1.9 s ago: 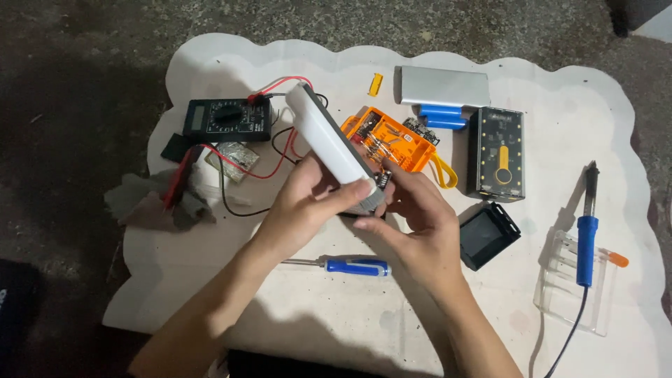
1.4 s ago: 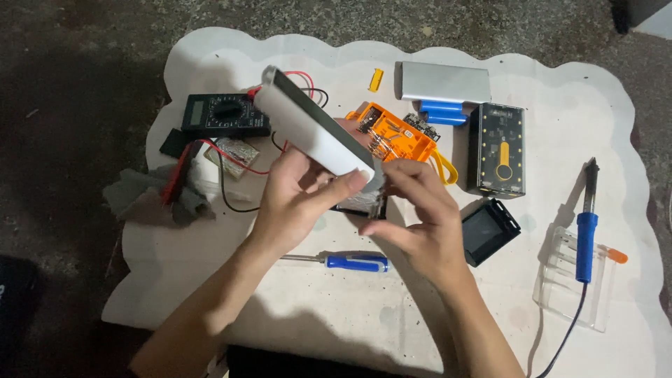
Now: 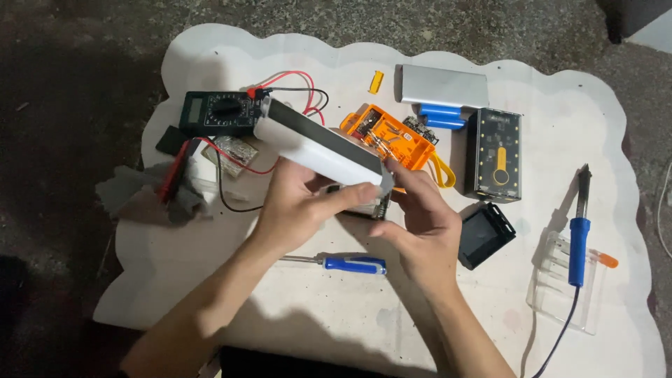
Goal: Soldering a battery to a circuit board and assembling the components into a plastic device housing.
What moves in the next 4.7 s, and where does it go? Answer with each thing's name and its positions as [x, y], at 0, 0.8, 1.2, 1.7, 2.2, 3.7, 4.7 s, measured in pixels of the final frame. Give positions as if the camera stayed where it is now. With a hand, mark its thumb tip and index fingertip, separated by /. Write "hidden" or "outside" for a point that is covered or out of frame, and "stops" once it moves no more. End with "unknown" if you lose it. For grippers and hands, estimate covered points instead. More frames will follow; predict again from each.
white and grey cleaning brush: [321, 149] [280, 129] [315, 149] [358, 189] [383, 197] [381, 216] [363, 183]
small circuit board: [383, 200] [398, 171] [397, 164] stops
black plastic housing cover: [484, 235] [484, 235] [485, 240] [446, 224] [413, 201] [416, 202] [411, 212]
left hand: [373, 190]/[367, 154] [328, 147]/[321, 122] [371, 183]/[357, 143] [404, 242]/[404, 194] [411, 243]/[405, 199] [380, 208]/[392, 178] [405, 229]/[390, 174]
right hand: [372, 232]/[394, 161] [383, 177]/[400, 145] [465, 242]/[529, 225] [455, 206]/[484, 181] [481, 181]/[397, 157] [460, 188]/[411, 165] [450, 210]/[398, 168]

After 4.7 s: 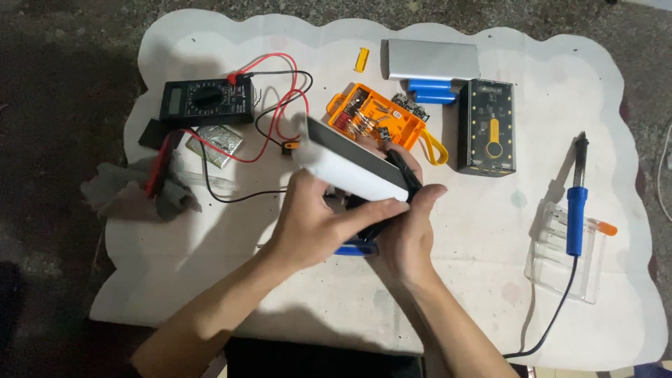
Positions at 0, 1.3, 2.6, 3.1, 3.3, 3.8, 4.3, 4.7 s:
white and grey cleaning brush: [351, 163] [370, 193] [351, 181] [348, 188] [361, 190] [377, 202] [347, 187] [351, 172]
black plastic housing cover: [399, 189] [402, 186] [377, 223] [371, 234] [382, 232] [402, 188] [402, 181] [415, 194]
left hand: [396, 208]/[379, 152] [397, 228]/[389, 194] [396, 205]/[383, 157] [386, 208]/[379, 171] [396, 220]/[387, 180] [401, 250]/[381, 218] [395, 234]/[378, 176] [386, 198]/[366, 159]
right hand: [443, 186]/[389, 147] [447, 156]/[376, 148] [448, 174]/[374, 147] [423, 173]/[352, 165] [433, 170]/[360, 175] [442, 164]/[384, 132] [447, 196]/[420, 128] [479, 172]/[421, 137]

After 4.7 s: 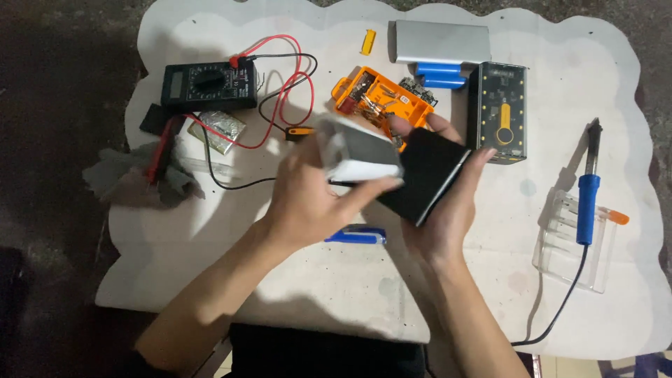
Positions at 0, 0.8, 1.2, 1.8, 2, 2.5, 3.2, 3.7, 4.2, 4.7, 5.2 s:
white and grey cleaning brush: [359, 153] [370, 159] [331, 118] [331, 129] [315, 119] [337, 136] [277, 86] [261, 75] [307, 109] [303, 111] [316, 108]
black plastic housing cover: [425, 176] [415, 178] [403, 179] [421, 174] [399, 184] [394, 159] [416, 154] [432, 176] [447, 199] stops
silver pouch battery with yellow edges: [346, 161] [346, 161] [346, 161] [346, 161] [346, 161] [346, 161] [346, 161] [346, 161] [346, 161] [346, 161] [363, 156]
left hand: [395, 180]/[375, 141] [393, 212]/[393, 179] [372, 161]/[369, 143] [365, 192]/[373, 150] [364, 174]/[360, 136] [385, 171]/[364, 133] [325, 128]/[309, 109] [316, 108]/[287, 74] [338, 125]/[304, 123] [339, 123]/[304, 112] [351, 122]/[342, 114]
right hand: [492, 153]/[431, 119] [462, 144]/[396, 125] [448, 138]/[388, 127] [444, 136]/[413, 110] [408, 146]/[385, 133] [417, 167]/[398, 115] [468, 136]/[433, 110] [401, 166]/[406, 154] [374, 165]/[380, 156] [371, 158]/[382, 139] [354, 146]/[361, 122]

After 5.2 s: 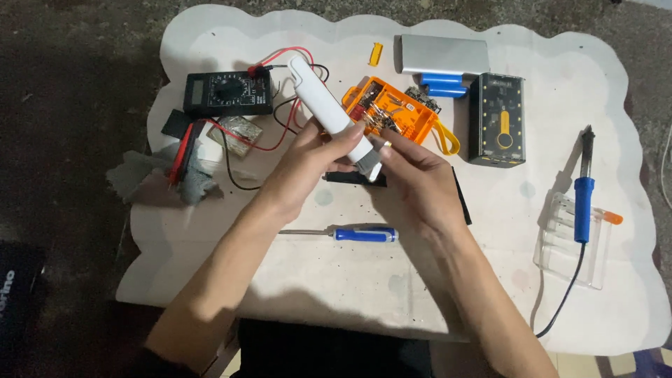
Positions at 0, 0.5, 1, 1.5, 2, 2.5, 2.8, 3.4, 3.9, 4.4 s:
white and grey cleaning brush: [332, 113] [328, 114] [356, 141] [350, 134] [341, 125] [330, 116] [332, 111] [353, 118] [332, 109] [337, 112]
silver pouch battery with yellow edges: [376, 158] [397, 161] [412, 140] [427, 148] [415, 151] [397, 166] [394, 162] [403, 162] [383, 171] [391, 165]
left hand: [367, 126]/[353, 120] [379, 142]/[371, 106] [401, 180]/[389, 132] [400, 172]/[393, 132] [394, 150]/[382, 119] [385, 156]/[382, 122] [382, 149]/[373, 118] [386, 164]/[386, 144] [376, 151]/[349, 130] [386, 156]/[374, 131]
right hand: [367, 148]/[372, 128] [430, 146]/[391, 135] [419, 168]/[405, 138] [434, 175]/[423, 147] [417, 182]/[410, 121] [398, 196]/[397, 131] [396, 190]/[394, 129] [379, 182]/[428, 102] [389, 185]/[386, 132] [389, 187]/[398, 121]

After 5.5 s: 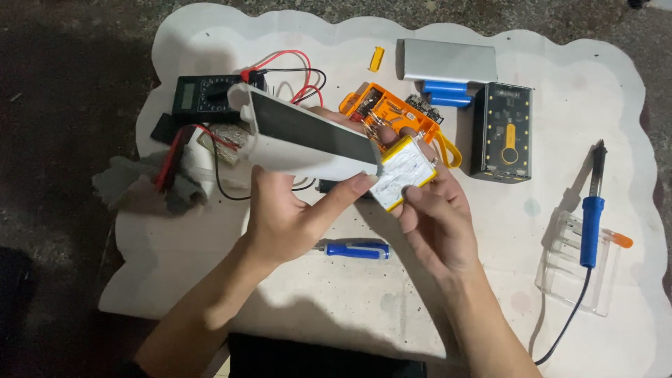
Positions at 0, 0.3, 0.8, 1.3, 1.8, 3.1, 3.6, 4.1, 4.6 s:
white and grey cleaning brush: [308, 136] [311, 135] [312, 136] [315, 136] [317, 134] [331, 130] [334, 134] [327, 127] [341, 147]
silver pouch battery with yellow edges: [401, 173] [398, 175] [401, 175] [399, 174] [393, 185] [406, 168] [415, 172] [407, 178] [408, 178]
left hand: [368, 171]/[366, 146] [369, 168]/[366, 141] [370, 169]/[370, 147] [374, 170]/[368, 138] [374, 168]/[375, 142] [381, 180]/[370, 163] [383, 185]/[374, 149] [378, 190]/[382, 149] [383, 203]/[388, 174]
right hand: [407, 192]/[408, 137] [402, 195]/[407, 144] [390, 208]/[407, 135] [390, 201]/[411, 145] [398, 207]/[401, 145] [420, 182]/[414, 134] [418, 194]/[411, 144] [400, 209]/[400, 150] [380, 207]/[392, 154]

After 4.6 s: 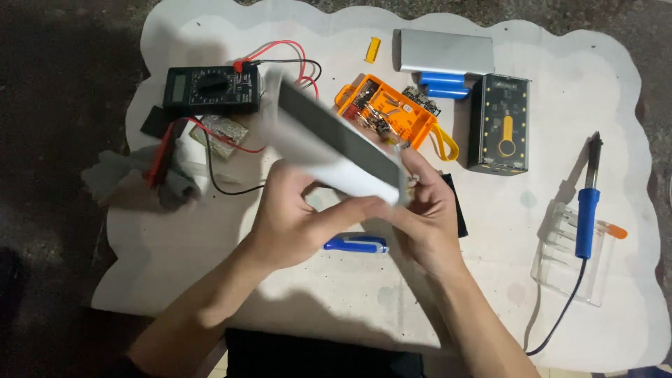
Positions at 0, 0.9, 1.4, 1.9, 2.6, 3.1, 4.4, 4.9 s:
white and grey cleaning brush: [334, 142] [329, 134] [326, 137] [314, 138] [313, 125] [317, 138] [289, 134] [294, 139]
silver pouch battery with yellow edges: [403, 173] [405, 167] [390, 180] [384, 189] [377, 187] [382, 188] [374, 185] [373, 193]
left hand: [378, 199]/[383, 169] [371, 194]/[366, 176] [370, 194]/[370, 169] [371, 195]/[379, 164] [365, 173]/[354, 147] [371, 195]/[374, 150] [351, 173]/[348, 142] [367, 187]/[343, 152]
right hand: [375, 203]/[387, 149] [407, 189]/[400, 137] [385, 208]/[383, 158] [369, 222]/[381, 151] [368, 217]/[381, 146] [366, 221]/[385, 152] [368, 215]/[386, 147] [427, 200]/[431, 157]

